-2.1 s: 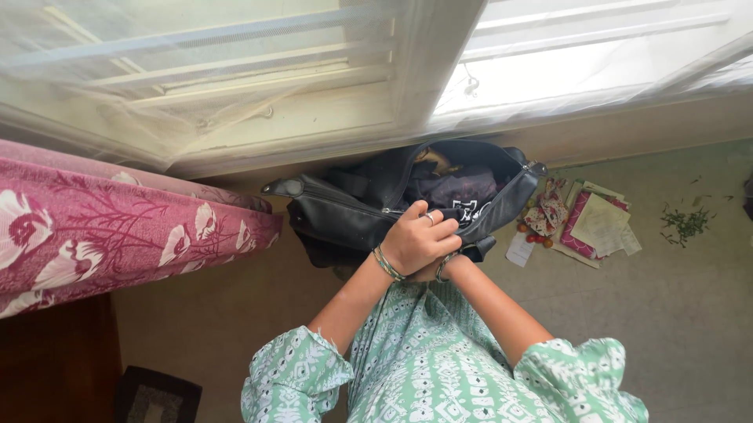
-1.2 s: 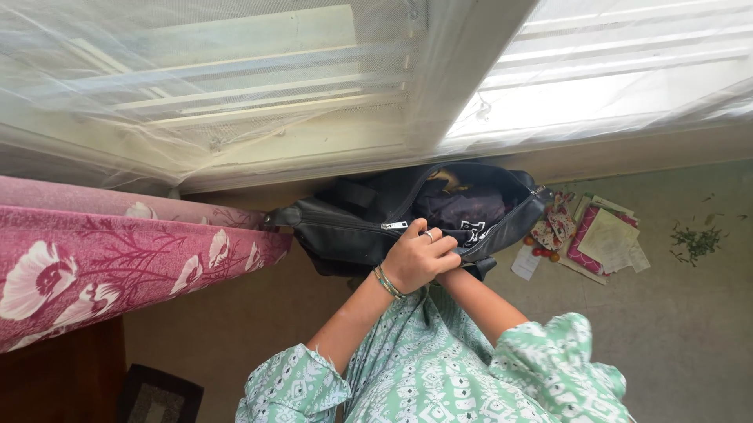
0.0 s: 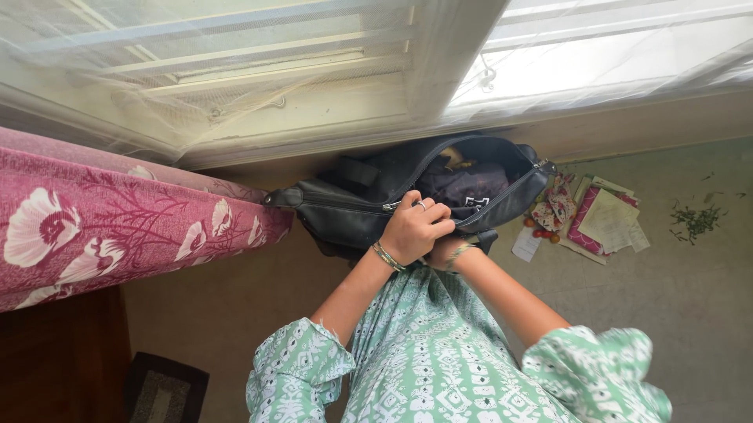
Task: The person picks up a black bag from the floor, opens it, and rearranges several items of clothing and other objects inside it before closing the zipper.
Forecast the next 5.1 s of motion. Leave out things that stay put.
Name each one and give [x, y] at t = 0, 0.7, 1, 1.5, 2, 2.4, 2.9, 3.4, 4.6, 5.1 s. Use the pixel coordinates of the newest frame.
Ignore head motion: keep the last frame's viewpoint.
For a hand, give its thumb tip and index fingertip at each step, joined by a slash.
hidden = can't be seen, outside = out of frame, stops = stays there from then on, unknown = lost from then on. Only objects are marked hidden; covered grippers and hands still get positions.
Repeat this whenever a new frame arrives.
left hand: [443, 224]/[445, 229] [449, 231]/[451, 235] [448, 220]/[445, 219] [443, 221]/[442, 214] [408, 273]/[414, 259] [408, 273]/[415, 267] [404, 281]/[410, 275] [408, 268]/[418, 258] [336, 213]/[333, 193] [335, 215]/[335, 193]
right hand: [430, 250]/[427, 246] [420, 218]/[415, 215] [419, 237]/[420, 234] [426, 272]/[418, 257] [435, 252]/[430, 252] [438, 245]/[434, 245] [433, 233]/[428, 235] [488, 255]/[485, 252] [430, 253]/[438, 252] [415, 237]/[423, 240]

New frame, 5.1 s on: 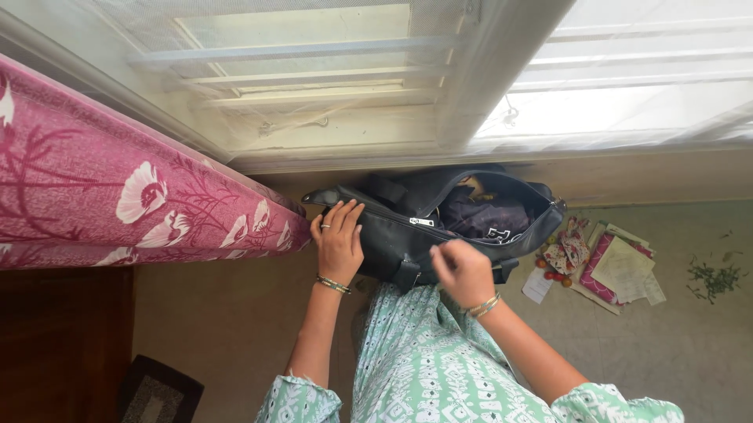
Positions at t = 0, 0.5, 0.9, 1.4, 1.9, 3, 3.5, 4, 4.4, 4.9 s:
black leather zip bag: [431, 226] [431, 223] [432, 222] [433, 223] [433, 225] [386, 360] outside outside outside outside
left hand: [358, 226]/[361, 205] [402, 233]/[403, 211] [394, 230]/[390, 226] [369, 203]/[372, 179] [386, 191]/[381, 190] [441, 418]/[423, 420] outside outside outside outside
right hand: [432, 253]/[439, 257] [413, 221]/[423, 220] [489, 218]/[498, 224] [542, 223]/[566, 221] [541, 274]/[524, 283] [565, 341]/[577, 315] outside/[525, 411] outside outside outside

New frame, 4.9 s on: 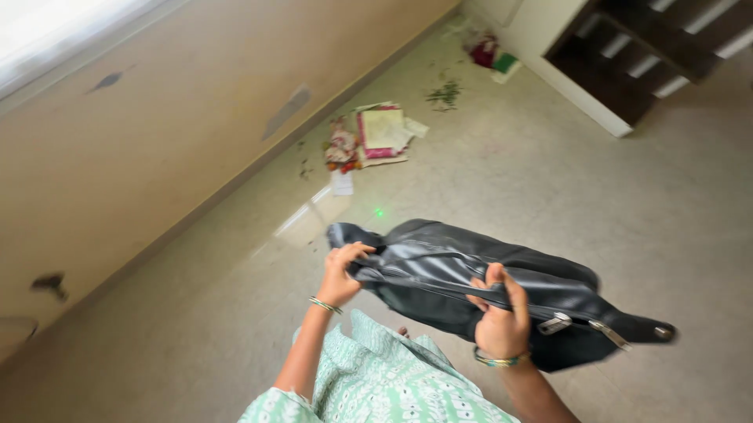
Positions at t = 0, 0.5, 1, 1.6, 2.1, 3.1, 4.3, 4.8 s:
black leather zip bag: [482, 291] [627, 299] [701, 198] outside outside outside outside outside
left hand: [363, 272]/[367, 256] [540, 228]/[534, 240] [692, 152]/[661, 169] outside outside outside outside outside
right hand: [495, 272]/[485, 290] outside/[722, 307] outside outside outside outside outside outside

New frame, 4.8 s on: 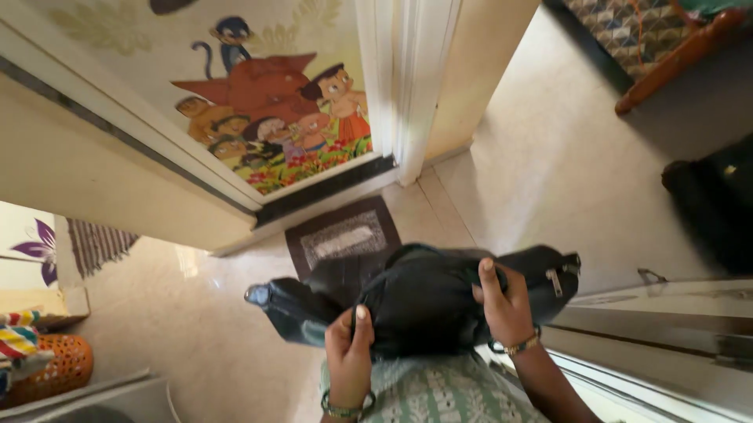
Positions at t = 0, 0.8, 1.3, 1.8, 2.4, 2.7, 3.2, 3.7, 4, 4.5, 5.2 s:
black leather zip bag: [414, 300] [481, 121] [511, 72] [566, 44] [623, 48] [692, 33] outside outside outside outside outside
left hand: [362, 307]/[371, 336] [433, 144]/[434, 173] [468, 98]/[468, 125] [528, 85]/[544, 103] [604, 97]/[623, 107] [671, 101]/[691, 106] [730, 16]/[737, 23] outside outside outside outside
right hand: [486, 260]/[486, 294] [540, 102]/[536, 137] [560, 57]/[555, 89] [574, 23]/[583, 49] [602, 22]/[616, 40] [664, 11]/[666, 30] outside outside outside outside outside

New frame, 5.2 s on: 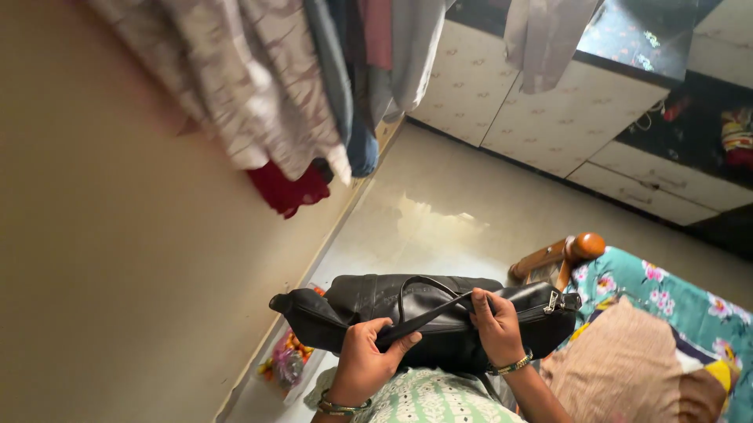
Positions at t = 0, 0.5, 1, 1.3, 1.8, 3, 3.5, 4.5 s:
black leather zip bag: [424, 320] [453, 227] [456, 177] [457, 159] [436, 161] [414, 149] stops
left hand: [419, 333]/[399, 342] [480, 206]/[453, 218] [491, 127]/[475, 140] [496, 102]/[487, 117] [440, 120]/[441, 139] [431, 139]/[422, 139] [465, 153]/[461, 155] [451, 290]/[445, 290]
right hand: [477, 292]/[475, 314] [491, 195]/[489, 208] [489, 135]/[491, 147] [493, 116]/[489, 115] [557, 99]/[549, 106] [540, 86]/[533, 89] [528, 132]/[526, 135] [530, 220]/[523, 224]

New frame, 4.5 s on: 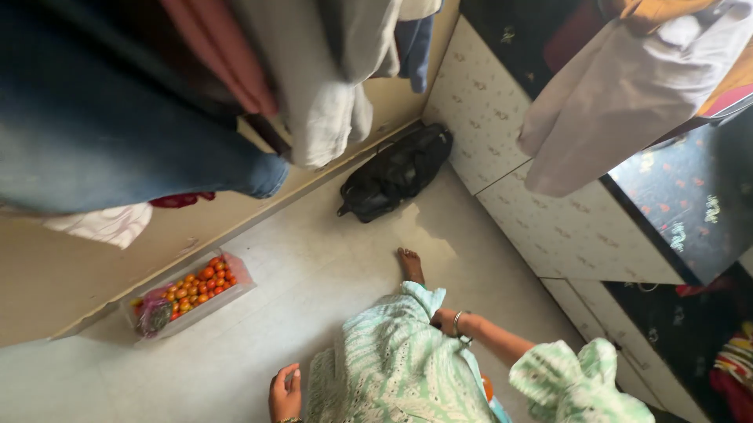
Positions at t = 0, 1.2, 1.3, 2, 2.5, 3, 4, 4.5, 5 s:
left hand: [299, 364]/[297, 357] [165, 405]/[168, 397] outside outside outside outside outside outside outside
right hand: [431, 333]/[425, 331] [220, 301]/[211, 299] [207, 310]/[197, 309] [49, 391]/[43, 393] outside outside outside outside outside

